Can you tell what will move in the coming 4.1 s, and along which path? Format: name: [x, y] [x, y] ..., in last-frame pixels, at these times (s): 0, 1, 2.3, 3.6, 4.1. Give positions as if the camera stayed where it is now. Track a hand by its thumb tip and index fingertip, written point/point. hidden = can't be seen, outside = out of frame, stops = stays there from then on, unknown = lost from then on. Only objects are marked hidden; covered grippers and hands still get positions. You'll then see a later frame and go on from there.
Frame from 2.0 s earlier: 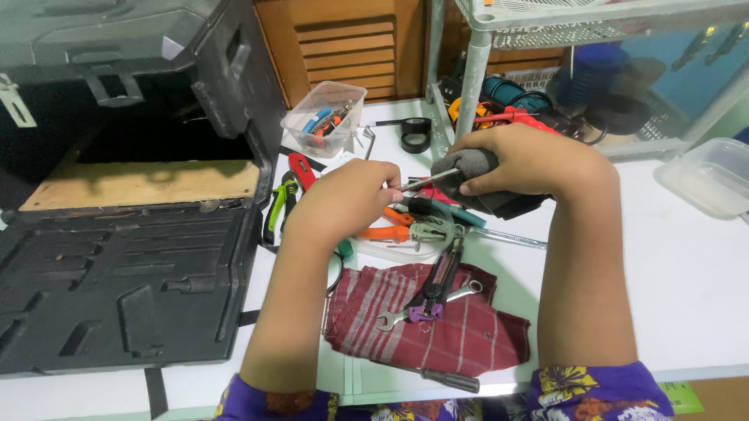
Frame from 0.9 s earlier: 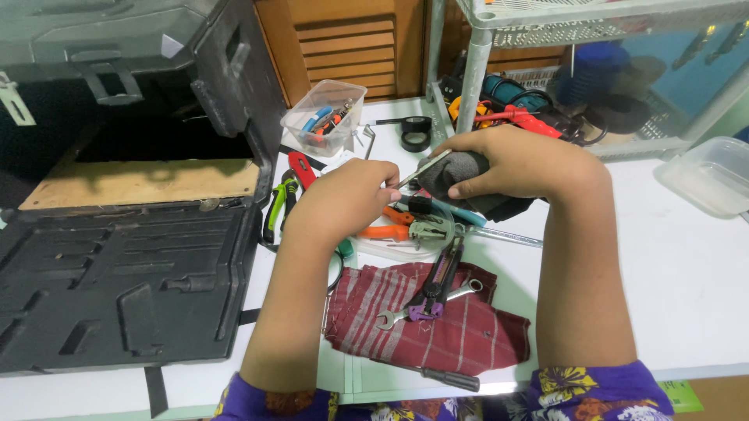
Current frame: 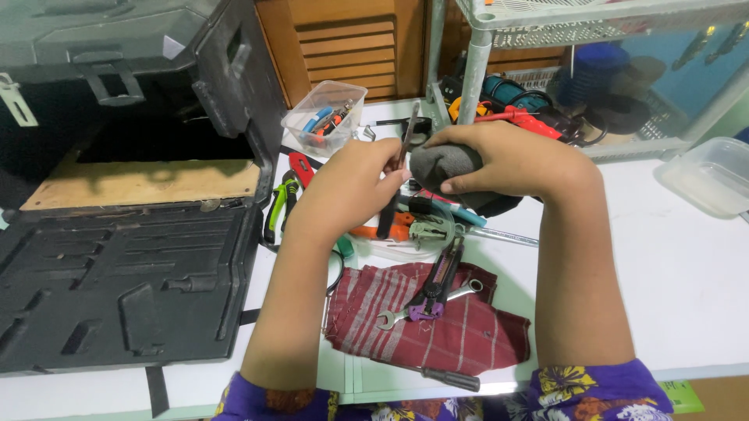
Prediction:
dark gray cloth: [449, 172] [439, 181] [431, 207] [399, 202] [399, 195]
black-handled screwdriver with long shaft: [399, 166] [393, 130] [362, 162] [353, 145] [337, 155]
left hand: [408, 175]/[398, 166] [406, 139]/[403, 132] [292, 113]/[328, 156] [297, 112]/[333, 151] [271, 116]/[303, 155]
right hand: [447, 189]/[432, 146] [430, 198]/[418, 154] [414, 230]/[408, 189] [381, 157]/[378, 125] [391, 238]/[368, 149]

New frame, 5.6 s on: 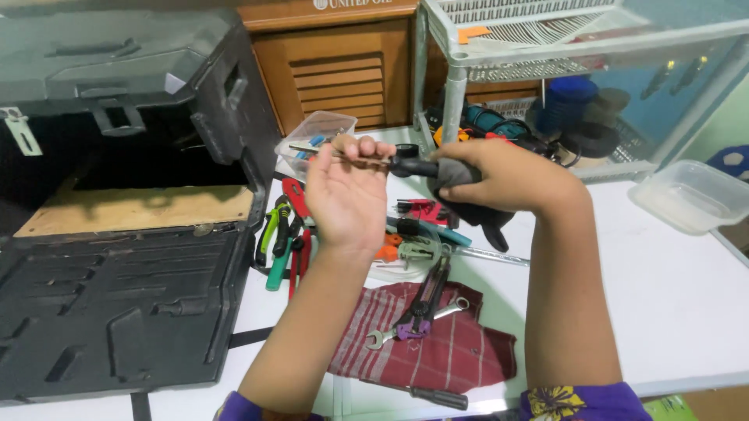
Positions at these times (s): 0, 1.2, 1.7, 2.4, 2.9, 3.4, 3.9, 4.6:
dark gray cloth: [466, 193] [577, 162] [547, 152] [601, 157] [506, 180] [499, 199] [487, 215] [492, 215]
black-handled screwdriver with long shaft: [380, 164] [542, 102] [548, 96] [556, 90] stops
orange-handled pliers: [393, 248] [393, 248] [393, 248] [393, 248] [393, 248] [393, 248] [410, 249] [403, 250]
left hand: [322, 146]/[348, 156] [503, 180]/[510, 175] [507, 180]/[512, 176] [496, 185]/[499, 178] [436, 194]/[448, 186] [392, 199]/[393, 188] [403, 244]/[403, 230] [391, 262]/[385, 248]
right hand: [441, 197]/[433, 168] [571, 138]/[589, 131] [539, 136]/[549, 130] [562, 160]/[553, 128] [505, 201]/[502, 163] [484, 203]/[507, 170] [475, 228]/[491, 194] [480, 226]/[495, 195]

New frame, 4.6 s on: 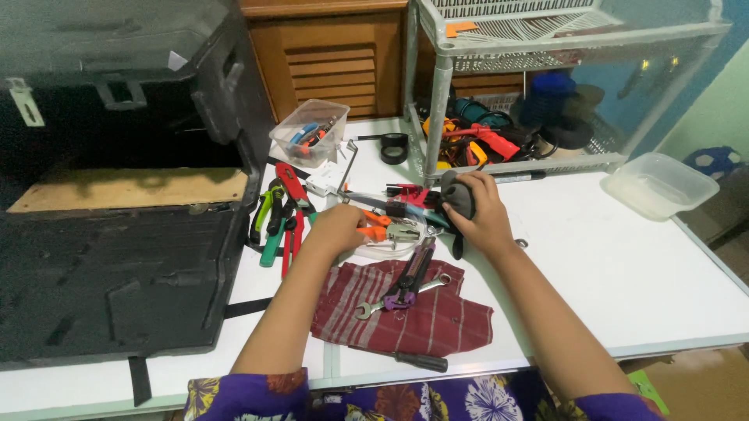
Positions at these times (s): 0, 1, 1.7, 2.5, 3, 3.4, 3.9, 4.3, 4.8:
dark gray cloth: [456, 196] [455, 193] [384, 189] [385, 192] [401, 185] [423, 177] [438, 173] [421, 185] [431, 179]
orange-handled pliers: [374, 228] [377, 178] [369, 162] [346, 174] [357, 178] [364, 183] [357, 180] stops
left hand: [365, 241]/[360, 228] [379, 209]/[392, 178] [364, 177]/[386, 173] [366, 193]/[364, 172] [382, 193]/[362, 178] [387, 197]/[368, 186] [381, 193]/[370, 184] [385, 191]/[373, 182] [389, 190]/[374, 184]
right hand: [446, 207]/[460, 178] [444, 204]/[462, 176] [364, 219]/[388, 171] [379, 226]/[401, 174] [387, 206]/[399, 173] [436, 177]/[424, 164] [463, 170]/[456, 153] [438, 177]/[424, 166] [445, 175]/[439, 166]

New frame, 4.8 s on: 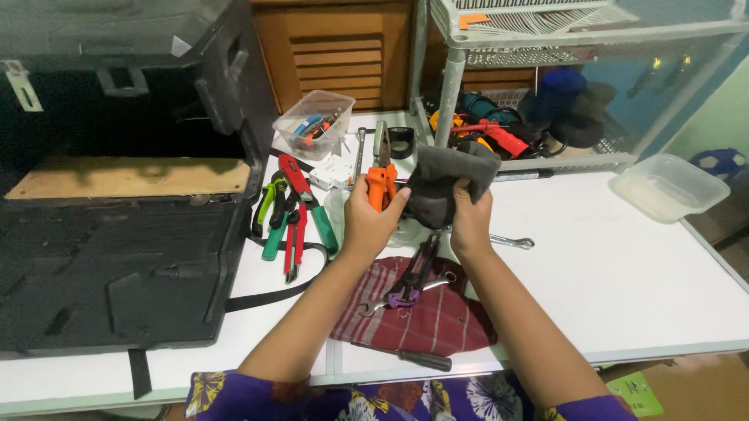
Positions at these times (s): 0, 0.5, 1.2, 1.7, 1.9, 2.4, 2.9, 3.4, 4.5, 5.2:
dark gray cloth: [447, 181] [418, 196] [414, 197] [407, 208] [410, 209] [422, 201] [403, 211] [409, 206] [428, 196] [415, 205]
orange-handled pliers: [382, 179] [376, 177] [381, 175] [396, 177] [401, 179] [404, 183] [368, 170] stops
left hand: [406, 191]/[389, 185] [393, 187]/[385, 175] [392, 188]/[389, 179] [395, 195]/[400, 192] [400, 197]/[406, 193] [404, 198]/[409, 193] [381, 186]/[379, 174] [376, 203]/[379, 172] [382, 204]/[384, 186] [376, 207]/[383, 186]
right hand: [462, 177]/[455, 168] [418, 212]/[415, 193] [428, 203]/[414, 191] [398, 229]/[406, 196] [402, 222]/[411, 193] [412, 210]/[422, 186] [392, 233]/[404, 197] [402, 223]/[415, 191] [417, 202]/[432, 179] [409, 216]/[420, 189]

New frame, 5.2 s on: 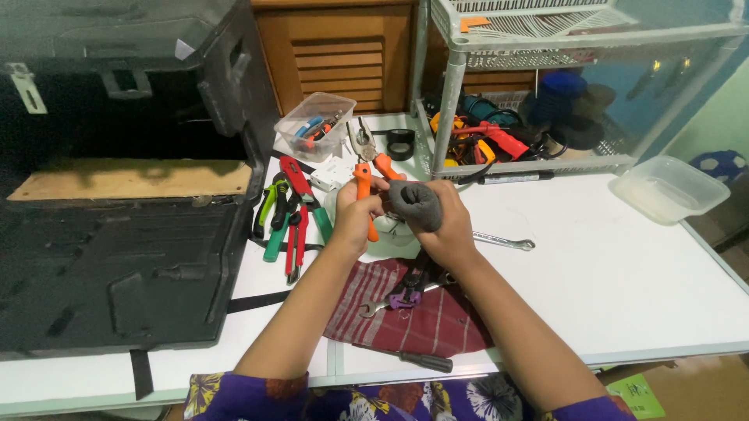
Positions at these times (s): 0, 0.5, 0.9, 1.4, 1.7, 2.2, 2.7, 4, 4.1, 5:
dark gray cloth: [415, 205] [412, 213] [441, 202] [461, 192] [477, 189] [460, 179] [455, 189] [457, 181] [454, 177] [458, 182]
orange-handled pliers: [371, 168] [380, 175] [406, 196] [415, 206] [421, 209] [426, 214] [408, 198] [425, 218] [422, 218] [419, 217]
left hand: [376, 207]/[383, 185] [381, 206]/[383, 197] [413, 216]/[419, 208] [419, 223]/[417, 217] [422, 225]/[417, 217] [426, 230]/[430, 229] [404, 206]/[417, 201] [426, 226]/[438, 219] [424, 228]/[433, 223] [420, 225]/[430, 219]
right hand: [410, 216]/[420, 188] [405, 229]/[408, 199] [423, 209]/[423, 197] [444, 198]/[442, 193] [468, 185]/[472, 175] [477, 166]/[454, 168] [486, 164]/[452, 155] [453, 172]/[456, 152] [450, 175]/[446, 162] [465, 170]/[454, 159]

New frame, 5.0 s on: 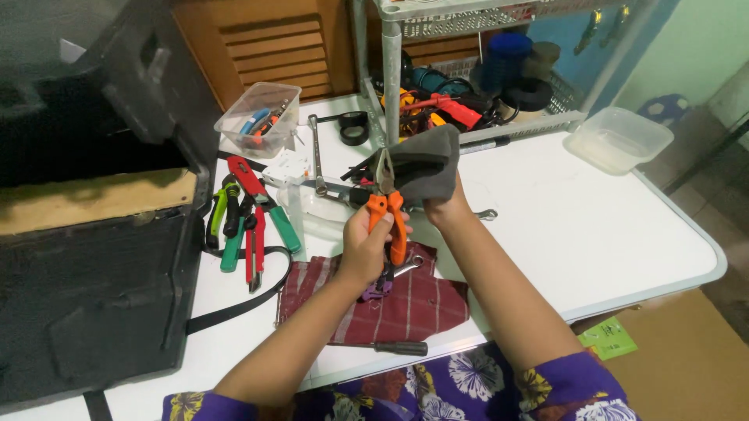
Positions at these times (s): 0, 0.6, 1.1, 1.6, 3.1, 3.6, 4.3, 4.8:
dark gray cloth: [421, 164] [417, 183] [409, 177] [386, 182] [405, 168] [402, 169] [403, 168] [408, 164]
orange-handled pliers: [385, 206] [383, 207] [383, 206] [381, 209] [396, 213] [398, 211] [399, 209] [364, 189]
left hand: [388, 215]/[397, 206] [390, 214]/[398, 212] [389, 215]/[396, 211] [390, 215]/[398, 211] [405, 224]/[411, 219] [406, 223]/[411, 219] [407, 222]/[412, 221] [373, 196]/[375, 201]
right hand: [426, 150]/[415, 139] [409, 156]/[408, 142] [391, 185]/[390, 157] [422, 181]/[379, 164] [411, 171]/[408, 151] [426, 173]/[404, 148] [430, 168]/[411, 144] [425, 173]/[406, 145]

